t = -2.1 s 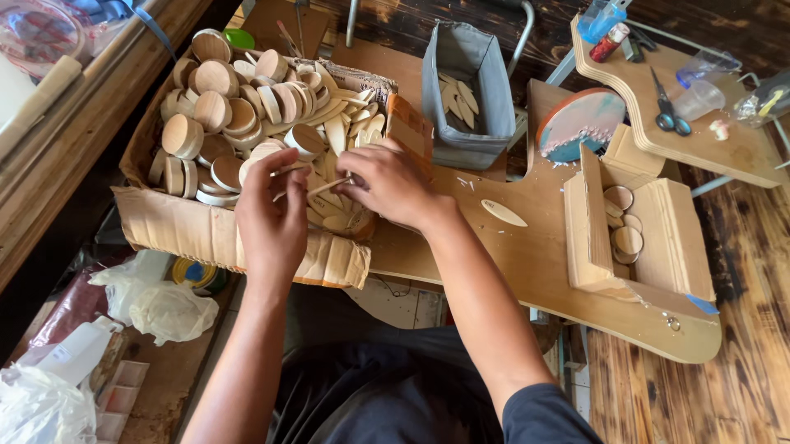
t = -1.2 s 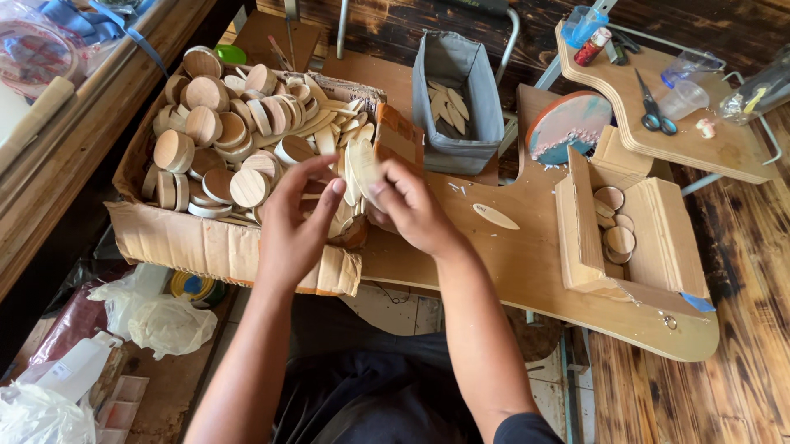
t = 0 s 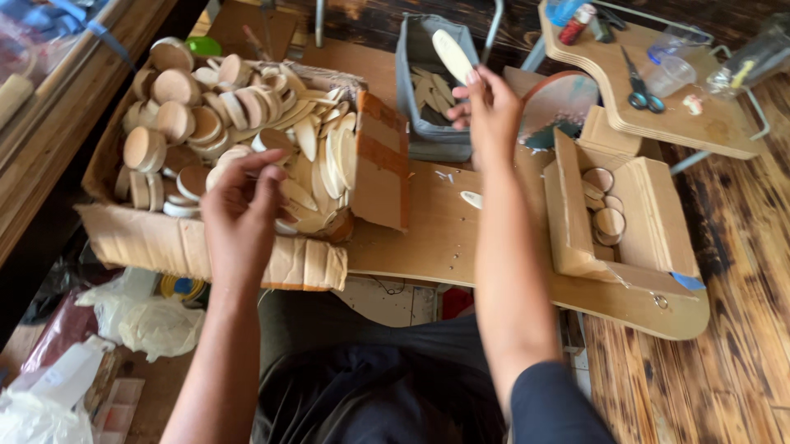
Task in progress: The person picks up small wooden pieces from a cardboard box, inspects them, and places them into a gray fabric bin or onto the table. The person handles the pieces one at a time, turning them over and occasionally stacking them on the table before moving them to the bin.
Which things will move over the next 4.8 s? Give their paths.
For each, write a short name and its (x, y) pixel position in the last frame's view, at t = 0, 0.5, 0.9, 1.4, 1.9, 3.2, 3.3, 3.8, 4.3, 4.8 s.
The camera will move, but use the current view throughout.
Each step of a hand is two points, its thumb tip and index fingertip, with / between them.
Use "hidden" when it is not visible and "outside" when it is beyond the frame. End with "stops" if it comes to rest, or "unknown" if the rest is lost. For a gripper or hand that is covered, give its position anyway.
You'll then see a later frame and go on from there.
leaf-shaped wooden piece: hidden hidden (317, 160) (343, 169) (359, 186) hidden hidden hidden hidden hidden
leaf-shaped wooden piece: hidden hidden hidden hidden hidden (313, 166) (319, 171) (334, 174) (480, 196) (482, 214)
left hand: (278, 168)/(285, 157) (240, 167)/(252, 157) (254, 169)/(262, 156) (308, 180)/(310, 168) (322, 183)/(324, 192) (269, 163)/(275, 153) (283, 167)/(286, 159) (300, 187)/(300, 165) (289, 177)/(294, 155) (288, 174)/(293, 157)
right hand: (476, 77)/(477, 70) (317, 198)/(312, 194) (340, 167)/(333, 167) (373, 180)/(370, 166) (392, 175)/(382, 180) (340, 170)/(334, 180) (344, 171)/(337, 183) (356, 180)/(348, 162) (494, 211)/(496, 189) (491, 224)/(497, 203)

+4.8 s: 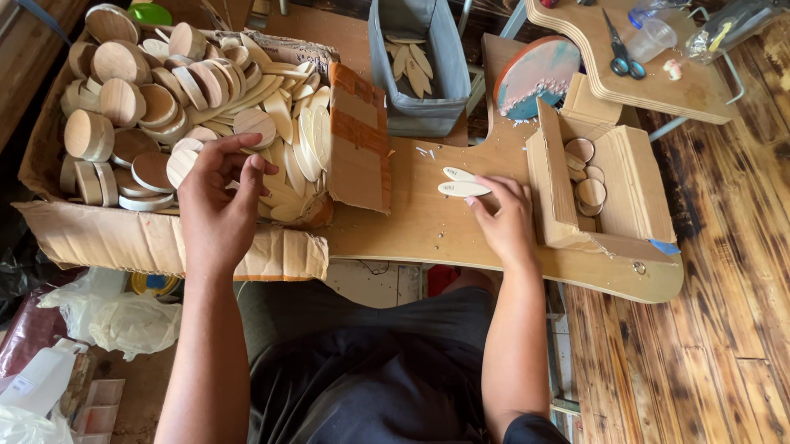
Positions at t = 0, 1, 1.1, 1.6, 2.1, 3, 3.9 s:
left hand: (252, 156)/(256, 137) (198, 150)/(204, 144) (201, 150)/(209, 147) (203, 147)/(207, 149) (447, 181)/(455, 181) (332, 218)/(334, 199) (233, 176)/(235, 157)
right hand: (472, 199)/(478, 177) (448, 166)/(440, 155) (463, 194)/(460, 177) (477, 188)/(473, 193) (498, 178)/(485, 178) (463, 199)/(459, 185) (420, 190)/(409, 172)

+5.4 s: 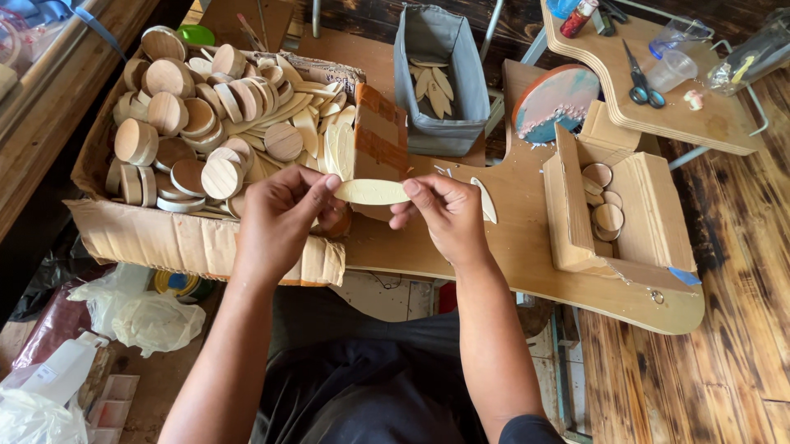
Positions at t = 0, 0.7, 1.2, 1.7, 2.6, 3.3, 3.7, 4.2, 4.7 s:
leaf-shaped wooden piece: hidden hidden (314, 197) (350, 183) (413, 158) hidden hidden hidden hidden
leaf-shaped wooden piece: hidden hidden hidden hidden hidden hidden (313, 125) (335, 191) (399, 192)
left hand: (337, 181)/(340, 189) (276, 189)/(283, 185) (270, 182)/(276, 175) (317, 187)/(323, 181) (320, 193)/(322, 176) (251, 187)/(251, 174) (258, 181)/(257, 158) (300, 185)/(305, 178) (318, 191)/(317, 167)
right hand: (408, 187)/(395, 188) (457, 97)/(467, 72) (308, 200)/(308, 181) (378, 191)/(379, 171) (443, 173)/(443, 157) (304, 153)/(315, 129) (327, 140)/(334, 139) (367, 184)/(358, 203) (428, 211)/(425, 193)

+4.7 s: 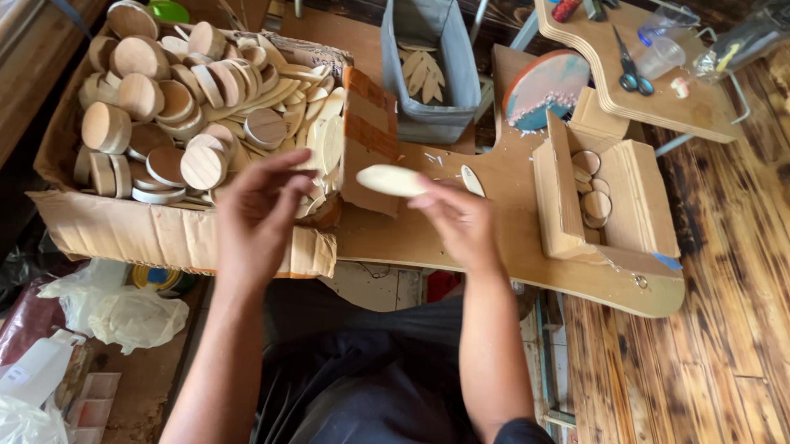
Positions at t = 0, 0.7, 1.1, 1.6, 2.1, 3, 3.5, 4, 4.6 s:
leaf-shaped wooden piece: hidden hidden (287, 148) (323, 171) (338, 175) hidden hidden hidden hidden
leaf-shaped wooden piece: hidden hidden hidden hidden hidden hidden (325, 122) (318, 159) (327, 171)
left hand: (310, 181)/(308, 155) (228, 159)/(231, 137) (233, 166)/(235, 140) (297, 175)/(305, 155) (295, 173)/(311, 189) (216, 180)/(229, 161) (247, 174)/(250, 144) (279, 169)/(291, 154) (281, 166)/(293, 158)
right hand: (422, 201)/(419, 183) (299, 179)/(300, 176) (308, 169)/(303, 172) (346, 180)/(346, 144) (379, 166)/(364, 190) (374, 96)/(370, 89) (326, 130)/(310, 88) (348, 164)/(345, 151) (357, 177)/(360, 166)

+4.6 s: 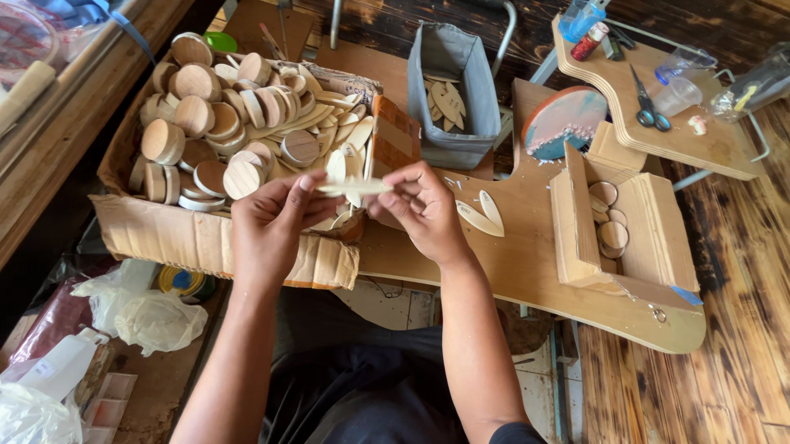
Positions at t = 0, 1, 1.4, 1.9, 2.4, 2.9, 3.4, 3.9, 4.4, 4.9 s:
leaf-shaped wooden piece: hidden (334, 185) (333, 162) (352, 189) (381, 214) hidden hidden hidden hidden hidden
leaf-shaped wooden piece: hidden hidden hidden hidden hidden hidden (325, 163) (340, 186) (409, 179) hidden
left hand: (313, 182)/(323, 175) (272, 183)/(264, 162) (287, 182)/(280, 150) (322, 195)/(322, 178) (352, 206)/(352, 182) (275, 186)/(280, 168) (245, 166)/(255, 152) (307, 180)/(309, 175) (316, 185)/(325, 167) (243, 162)/(260, 162)
right hand: (382, 195)/(385, 184) (322, 195)/(331, 166) (350, 181)/(346, 168) (387, 189)/(380, 190) (413, 208)/(408, 209) (459, 108)/(462, 105) (333, 180)/(330, 165) (372, 185)/(361, 196) (438, 197)/(435, 181) (429, 201)/(422, 190)

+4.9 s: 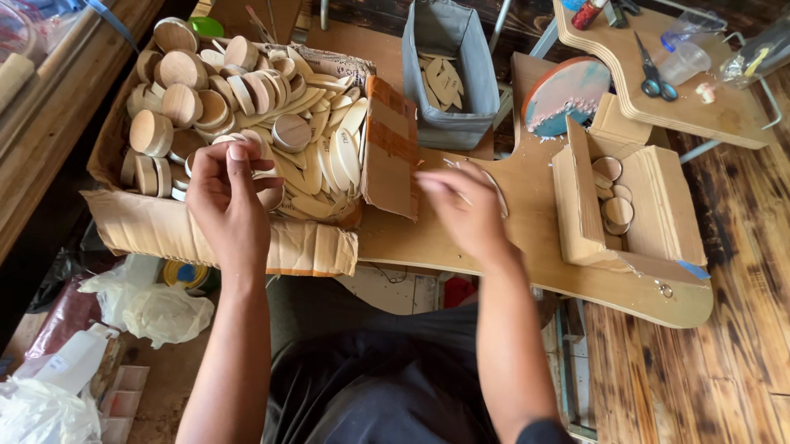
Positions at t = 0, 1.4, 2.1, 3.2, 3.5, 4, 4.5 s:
leaf-shaped wooden piece: hidden (373, 194) (455, 76) stops
leaf-shaped wooden piece: hidden hidden hidden (342, 173) (466, 191) (475, 201) (475, 201)
left hand: (233, 150)/(251, 150) (343, 188)/(345, 176) (279, 173)/(278, 154) (300, 179)/(300, 162) (284, 178)/(272, 145) (278, 170)/(264, 140) (273, 168)/(261, 138)
right hand: (427, 184)/(418, 172) (407, 198)/(403, 193) (333, 132)/(328, 118) (385, 177)/(378, 172) (485, 214)/(485, 199) (342, 160)/(343, 144) (349, 157)/(343, 148)

